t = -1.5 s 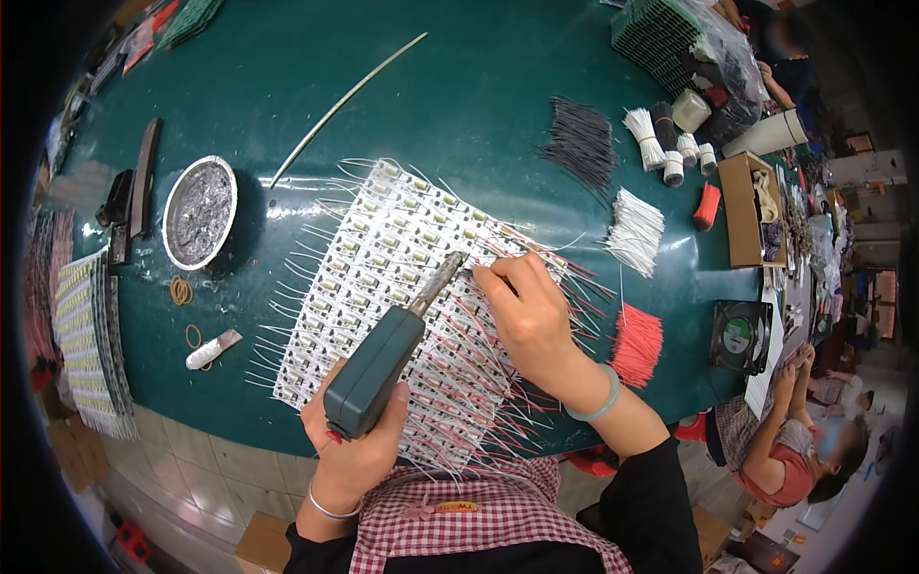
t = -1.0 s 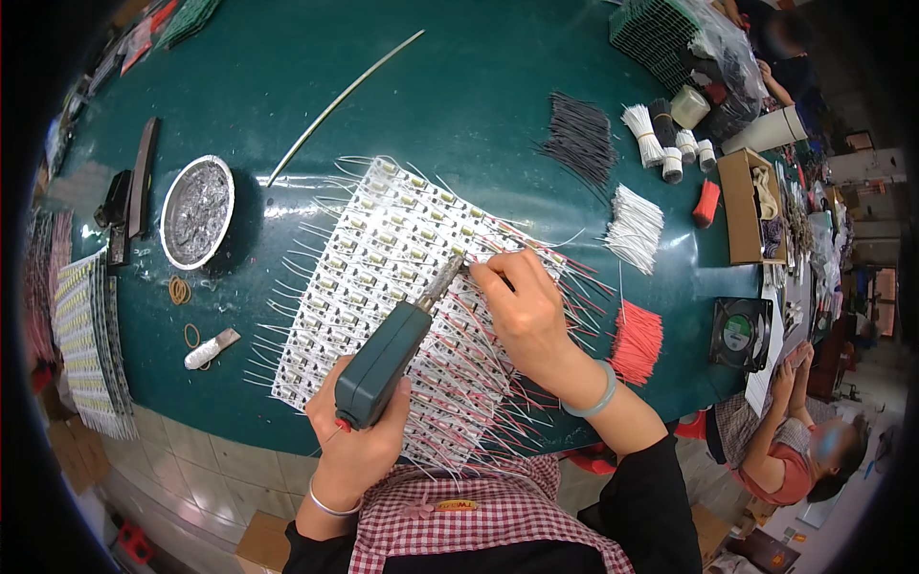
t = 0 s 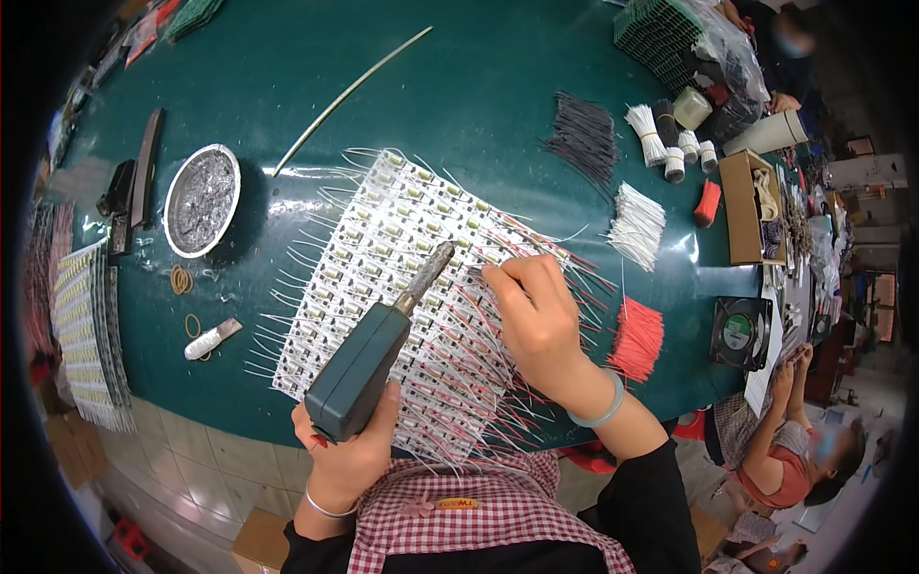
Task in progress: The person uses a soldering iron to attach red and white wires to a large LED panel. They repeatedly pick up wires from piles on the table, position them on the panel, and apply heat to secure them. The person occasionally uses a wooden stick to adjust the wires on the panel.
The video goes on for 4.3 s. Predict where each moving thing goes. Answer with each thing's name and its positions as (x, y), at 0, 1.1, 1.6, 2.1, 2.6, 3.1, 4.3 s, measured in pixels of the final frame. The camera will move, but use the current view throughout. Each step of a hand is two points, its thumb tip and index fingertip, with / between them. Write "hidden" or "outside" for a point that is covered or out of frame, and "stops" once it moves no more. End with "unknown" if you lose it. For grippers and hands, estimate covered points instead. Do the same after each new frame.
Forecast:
dark green soldering gun: (376, 340) (405, 328) (388, 332) (369, 338) (359, 336) (353, 337) (322, 326)
left hand: (397, 388)/(378, 373) (405, 373)/(396, 359) (405, 378)/(386, 360) (393, 390)/(369, 360) (378, 387)/(356, 353) (377, 389)/(350, 353) (353, 376)/(324, 346)
right hand: (499, 298)/(491, 271) (495, 287)/(486, 256) (497, 287)/(487, 257) (505, 282)/(493, 259) (520, 325)/(509, 309) (505, 339)/(499, 317) (655, 234)/(655, 223)

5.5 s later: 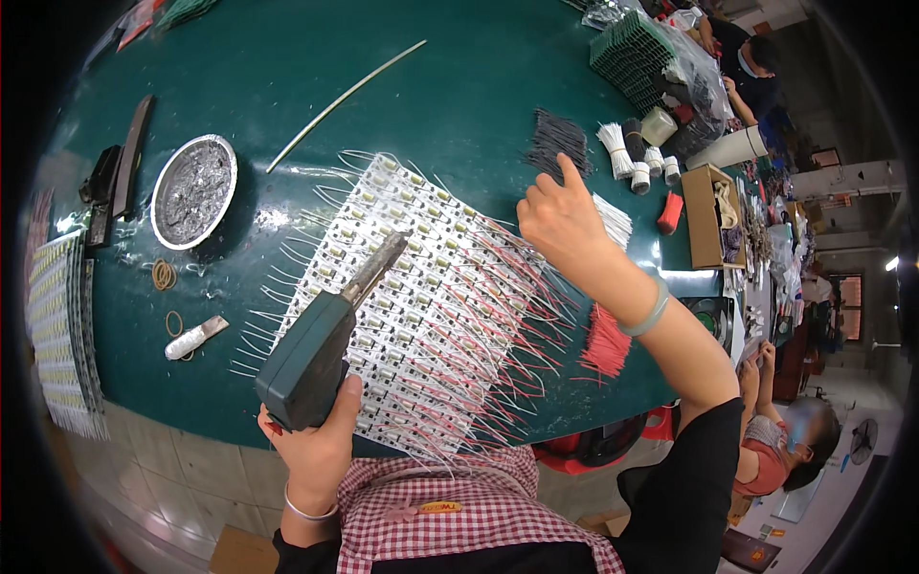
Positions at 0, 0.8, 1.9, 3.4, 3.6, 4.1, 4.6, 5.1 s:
dark green soldering gun: (322, 329) (343, 340) (386, 354) (375, 374) (361, 377) (378, 373) (149, 424) (224, 406)
left hand: (347, 383)/(318, 347) (368, 396)/(340, 354) (391, 395)/(383, 386) (378, 414)/(372, 403) (372, 414)/(363, 398) (381, 412)/(373, 401) (214, 422)/(174, 399) (277, 434)/(235, 402)
right hand: (533, 216)/(538, 216) (485, 290)/(474, 277) (473, 305)/(464, 280) (463, 322)/(454, 296) unknown

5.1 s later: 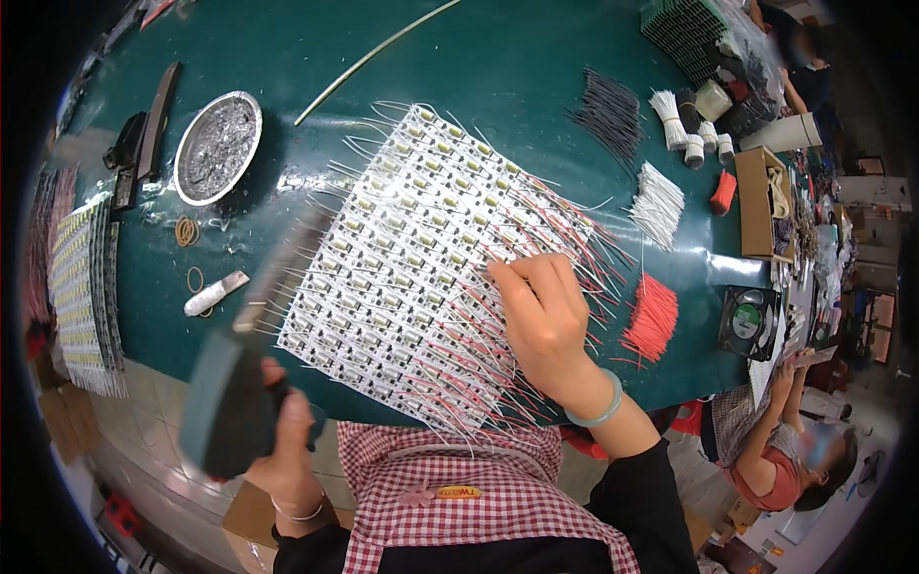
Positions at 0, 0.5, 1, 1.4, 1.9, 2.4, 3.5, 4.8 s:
dark green soldering gun: (235, 364) (379, 361) (391, 360) (375, 362) (382, 362) (389, 360) (388, 361) (380, 376)
left hand: (289, 396)/(248, 360) (389, 400)/(377, 384) (392, 400)/(385, 387) (385, 401)/(376, 387) (388, 401)/(381, 387) (391, 399)/(385, 386) (393, 398)/(385, 384) (385, 414)/(375, 399)
right hand: (502, 295)/(497, 267) (487, 308)/(479, 278) (485, 308)/(479, 279) (485, 308)/(479, 280) (487, 304)/(481, 280) (489, 299)/(484, 273) (489, 297)/(484, 274) (478, 316)/(472, 293)

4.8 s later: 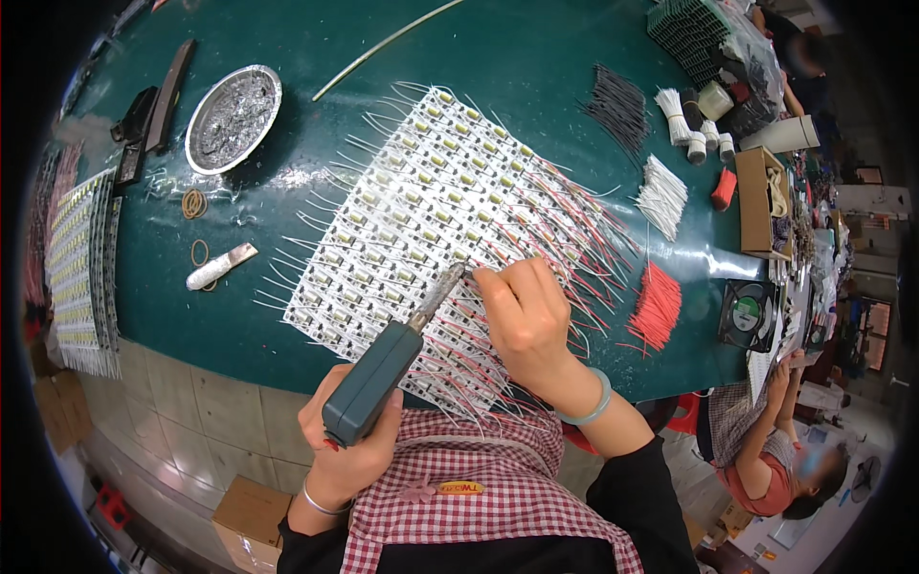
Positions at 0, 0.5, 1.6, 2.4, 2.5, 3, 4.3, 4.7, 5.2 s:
dark green soldering gun: (388, 354) (379, 355) (374, 375) (361, 382) (363, 382) (381, 372) (351, 387) (362, 392) (370, 388)
left hand: (392, 395)/(382, 379) (387, 393)/(378, 380) (379, 415)/(369, 399) (371, 420)/(362, 403) (372, 421)/(362, 402) (383, 411)/(376, 399) (370, 421)/(358, 405) (372, 426)/(361, 410) (374, 424)/(365, 413)
right hand: (489, 296)/(484, 272) (489, 296)/(484, 271) (483, 311)/(473, 295) (481, 311)/(471, 294) (481, 310)/(471, 293) (480, 309)/(472, 291) (477, 326)/(467, 312) stops

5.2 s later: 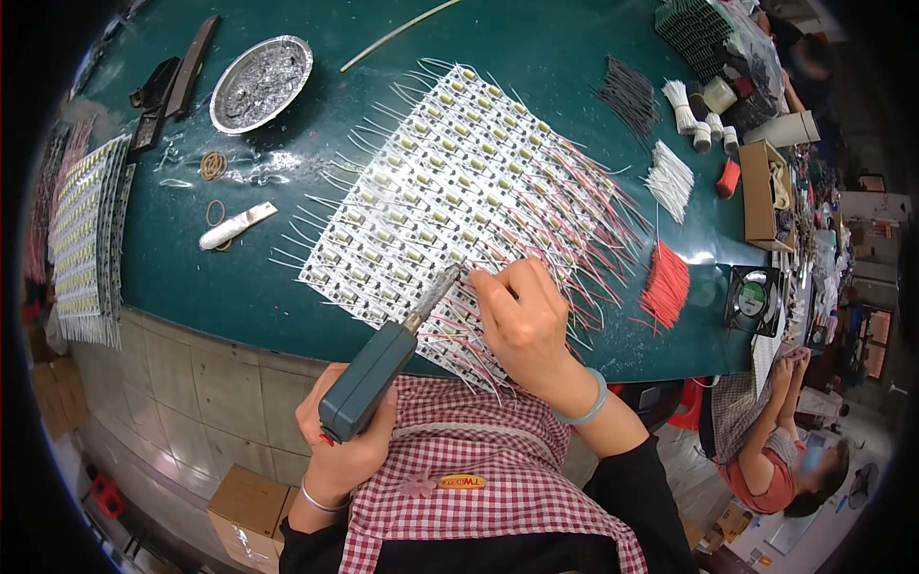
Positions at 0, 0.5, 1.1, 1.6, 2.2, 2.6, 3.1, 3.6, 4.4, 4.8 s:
dark green soldering gun: (383, 354) (368, 361) (365, 374) (373, 373) (360, 380) (350, 387) (359, 393) (364, 390) (363, 391) (322, 368)
left hand: (386, 393)/(377, 380) (380, 401)/(368, 381) (374, 411)/(363, 393) (376, 411)/(368, 396) (372, 419)/(360, 399) (367, 425)/(352, 403) (366, 429)/(359, 413) (367, 425)/(360, 414) (368, 425)/(361, 414) (343, 408)/(318, 383)
right hand: (490, 292)/(479, 277) (486, 289)/(479, 277) (478, 311)/(470, 298) (477, 310)/(469, 297) (478, 308)/(470, 297) (475, 326)/(471, 320) (463, 318)/(461, 312) stops

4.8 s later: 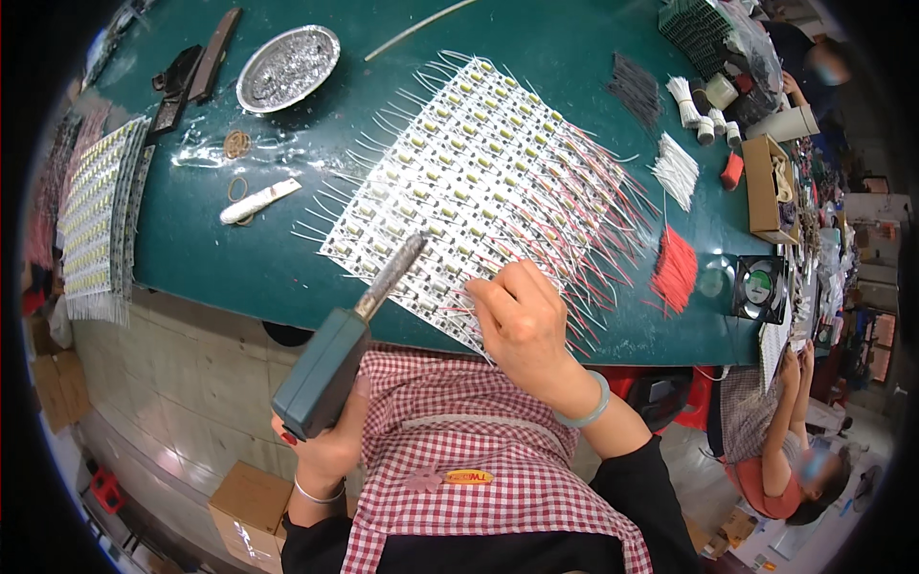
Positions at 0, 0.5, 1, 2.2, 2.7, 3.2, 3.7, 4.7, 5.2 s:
dark green soldering gun: (339, 342) (241, 213) (373, 349) (324, 345) (189, 227) (219, 256) (222, 252) (213, 255) (207, 251)
left hand: (357, 383)/(334, 357) (278, 261)/(254, 230) (386, 389)/(377, 369) (342, 379)/(324, 362) (226, 254)/(208, 239) (256, 287)/(243, 271) (258, 287)/(246, 269) (256, 267)/(237, 253) (244, 277)/(228, 263)
right hand: (481, 295)/(478, 292) (513, 284)/(515, 275) (493, 287)/(485, 270) (487, 292)/(484, 269) (509, 284)/(504, 263) (637, 172)/(639, 167) (649, 169)/(647, 157) (666, 191)/(664, 187) (631, 128)/(633, 117)

